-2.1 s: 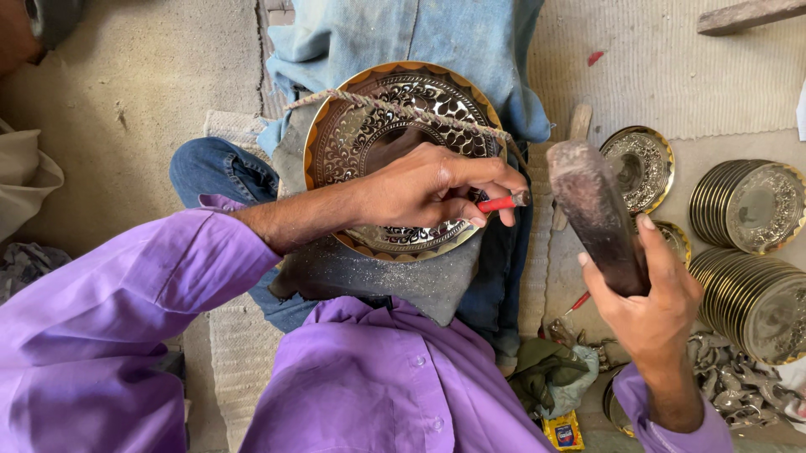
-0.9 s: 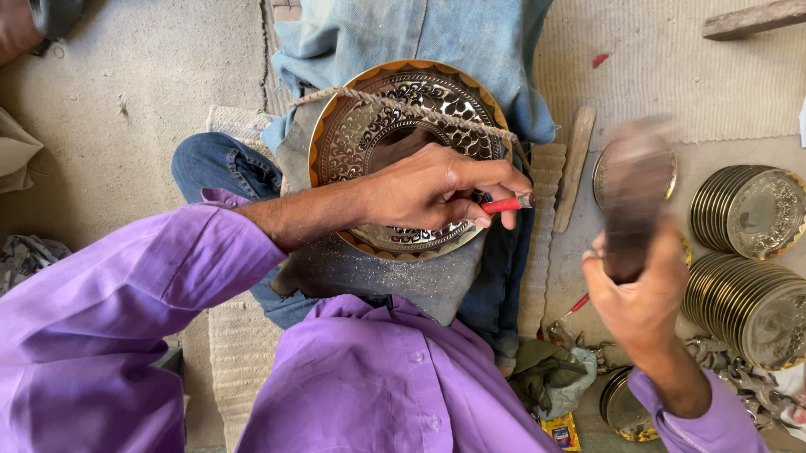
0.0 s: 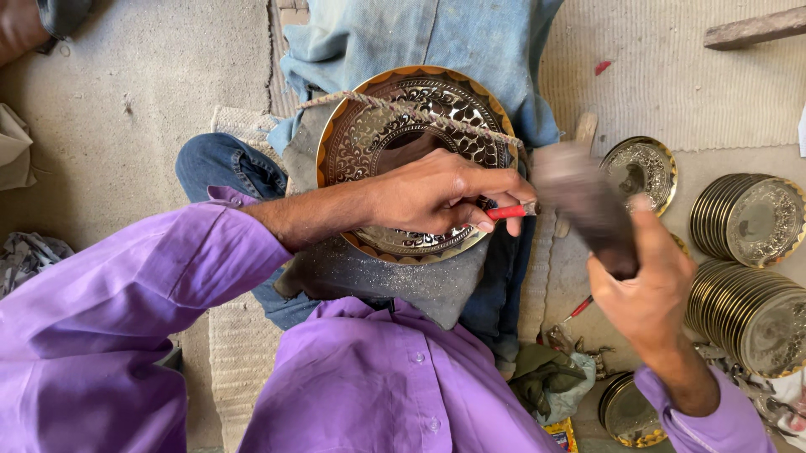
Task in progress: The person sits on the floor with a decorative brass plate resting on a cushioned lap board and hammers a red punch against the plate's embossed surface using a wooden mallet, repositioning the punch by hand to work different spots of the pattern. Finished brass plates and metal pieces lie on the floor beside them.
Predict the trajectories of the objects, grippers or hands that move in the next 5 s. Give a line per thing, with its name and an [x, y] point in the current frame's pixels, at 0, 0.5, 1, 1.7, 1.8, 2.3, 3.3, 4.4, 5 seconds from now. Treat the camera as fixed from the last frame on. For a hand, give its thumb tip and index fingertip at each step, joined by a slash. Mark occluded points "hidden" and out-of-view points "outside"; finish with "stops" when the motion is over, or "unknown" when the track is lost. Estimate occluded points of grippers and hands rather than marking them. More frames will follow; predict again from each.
red metal punch: [509, 213] [510, 212] [505, 197] [499, 218] [499, 218] [499, 224] [499, 229] [502, 220] [488, 202]
dark wooden mallet: [588, 210] [658, 203] [576, 201] [618, 277] [637, 290] [674, 324] [639, 247] [688, 285] [566, 228]
left hand: [492, 230]/[535, 202] [492, 228]/[532, 205] [499, 214]/[526, 178] [478, 233]/[532, 205] [477, 232]/[532, 209] [475, 241]/[530, 216] [479, 245]/[536, 224] [484, 235]/[532, 212] [472, 225]/[519, 185]
right hand: [597, 248]/[641, 203] [601, 248]/[645, 204] [587, 257]/[639, 201] [531, 283]/[588, 258] [546, 290]/[614, 266] [577, 290]/[668, 295] [562, 272]/[619, 239] [576, 267]/[657, 251] [501, 260]/[556, 240]

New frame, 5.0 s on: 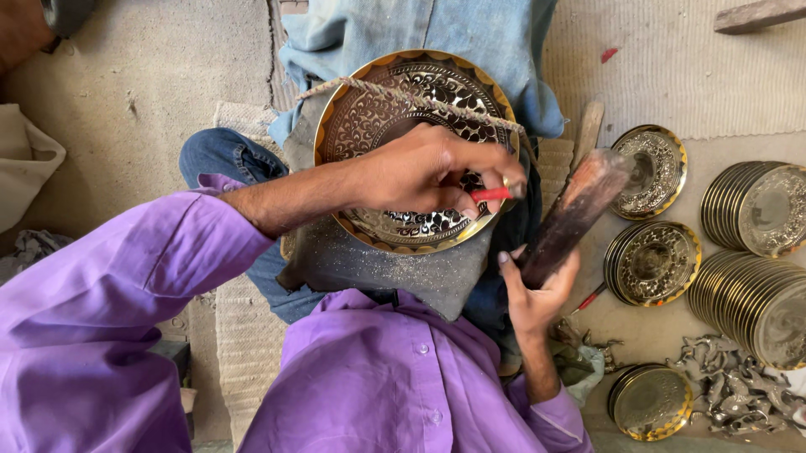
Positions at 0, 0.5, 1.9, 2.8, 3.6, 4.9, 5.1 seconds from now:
red metal punch: [492, 194] [493, 206] [497, 208] [449, 173] [443, 201] stops
dark wooden mallet: [573, 220] [596, 235] [561, 211] [601, 250] [671, 169] [547, 132] [553, 127]
left hand: [477, 217]/[524, 176] [473, 223]/[521, 194] [478, 226]/[525, 201] [451, 199]/[460, 151] [440, 223]/[450, 173] [444, 217]/[449, 172] [446, 216]/[450, 171]
right hand: [507, 254]/[563, 233] [568, 271]/[638, 253] [568, 257]/[613, 211] [507, 249]/[544, 234] [561, 214]/[657, 146] [560, 226]/[565, 130] [558, 226]/[570, 129]

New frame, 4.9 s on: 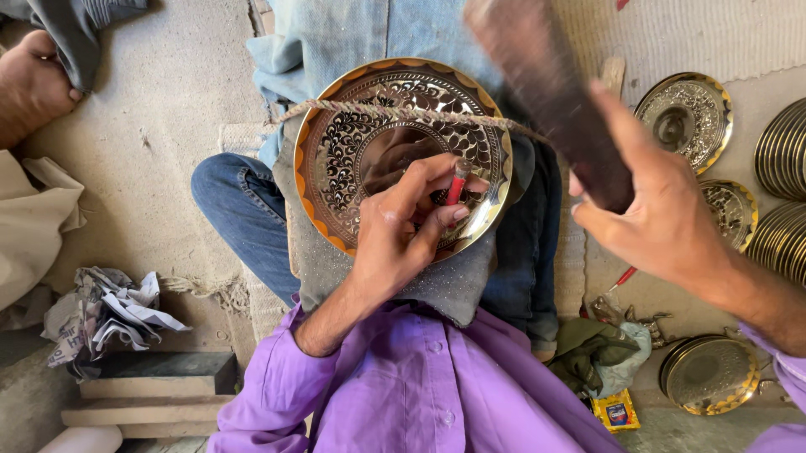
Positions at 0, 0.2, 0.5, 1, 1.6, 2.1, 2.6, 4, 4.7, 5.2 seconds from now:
red metal punch: [456, 187] [458, 188] [459, 190] [464, 190] [432, 187] [427, 198] [423, 198] [425, 199] [423, 200] [419, 198]
dark wooden mallet: [560, 101] [567, 95] [510, 149] [571, 98] [537, 121] [583, 88] [558, 73] [468, 154] [486, 119] [484, 94]
left hand: [459, 207]/[457, 160] [461, 206]/[458, 160] [461, 207]/[462, 161] [462, 209]/[465, 163] [444, 206]/[434, 167] [437, 214]/[418, 176] [438, 212]/[414, 179] [434, 209]/[422, 176] [431, 209]/[423, 176] [427, 209]/[419, 174]
right hand: [587, 201]/[579, 97] [585, 200]/[584, 96] [589, 199]/[578, 101] [588, 201]/[583, 96] [571, 208]/[575, 107] [575, 165]/[652, 52] [549, 171]/[550, 44] [569, 186]/[513, 98] [540, 176]/[553, 77] [546, 185]/[514, 86]

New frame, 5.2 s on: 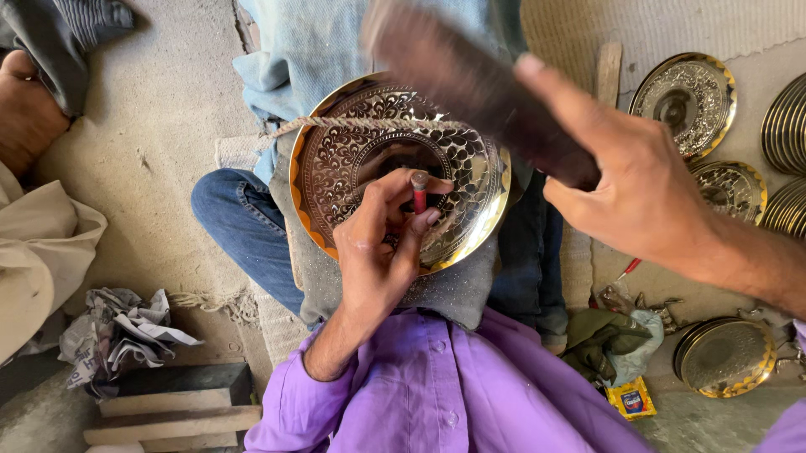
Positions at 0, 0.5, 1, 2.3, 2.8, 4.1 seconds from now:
red metal punch: [419, 199] [421, 197] [425, 197] [473, 214] [476, 232] [482, 229]
dark wooden mallet: [479, 91] [468, 154] [498, 98] [614, 239] [663, 351] [614, 258]
left hand: [429, 209]/[418, 175] [429, 210]/[422, 174] [432, 209]/[427, 174] [457, 230]/[501, 202] [451, 244]/[505, 235] [459, 246]/[515, 227]
right hand: [548, 178]/[509, 82] [560, 181]/[505, 90] [561, 180]/[518, 83] [532, 265]/[574, 245] [547, 289]/[597, 293] [551, 270]/[572, 258]

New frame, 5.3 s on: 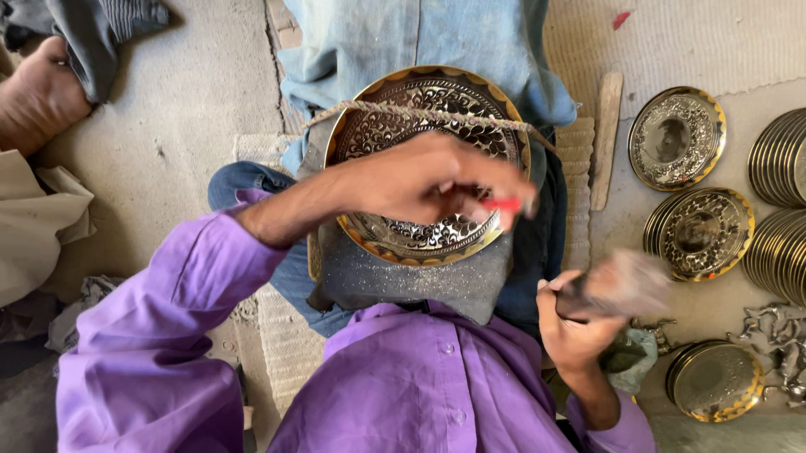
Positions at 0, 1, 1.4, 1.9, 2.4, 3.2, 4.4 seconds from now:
red metal punch: [501, 205] [535, 226] [533, 235] [534, 234] [534, 235] [533, 238] [534, 230]
dark wooden mallet: [613, 288] [665, 286] [727, 326] [654, 279] [609, 259] [610, 258] [619, 249]
left hand: [477, 219]/[532, 198] [508, 245]/[561, 227] [506, 246]/[563, 239] [508, 243]/[570, 235] [508, 247]/[570, 240] [509, 248]/[571, 244] [512, 247]/[567, 230]
right hand: [544, 276]/[577, 270] [571, 299]/[622, 286] [613, 301]/[682, 292] [617, 286]/[665, 271] [616, 284]/[664, 271] [624, 280]/[678, 255] [620, 271]/[664, 244]

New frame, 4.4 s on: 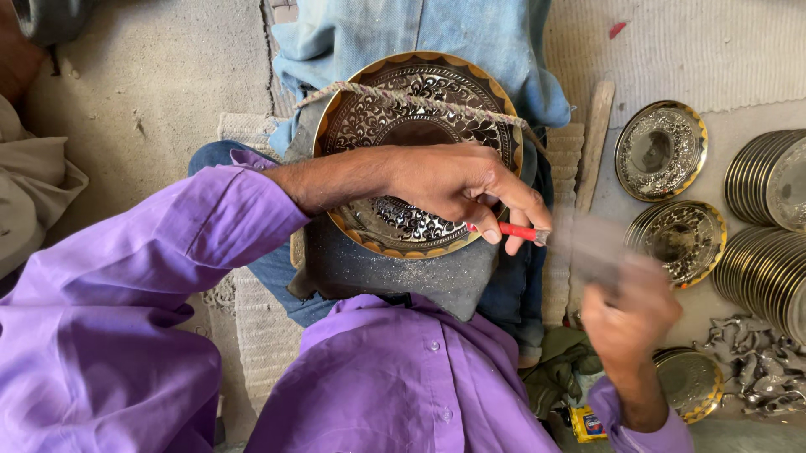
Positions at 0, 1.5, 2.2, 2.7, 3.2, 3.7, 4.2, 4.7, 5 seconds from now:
red metal punch: [519, 232] [434, 201] [433, 196] [434, 197] [436, 199] [433, 194] [435, 203] stops
dark wooden mallet: [598, 255] [502, 164] [499, 132] [500, 155] [511, 133] [505, 155] [507, 160] [603, 121] [532, 138]
left hand: [496, 247]/[551, 233] [441, 214]/[434, 181] [442, 212]/[433, 181] [442, 213]/[436, 182] [443, 213]/[436, 187] [440, 211]/[435, 179] [437, 218]/[438, 177] [442, 217]/[444, 178] [442, 216]/[445, 178]
right hand: [598, 277]/[641, 253] [547, 196]/[503, 122] [587, 206]/[523, 126] [593, 214]/[539, 115] [597, 216]/[535, 131] [595, 201]/[544, 114] [587, 215]/[544, 130] [586, 197]/[641, 104] [573, 223]/[548, 139]

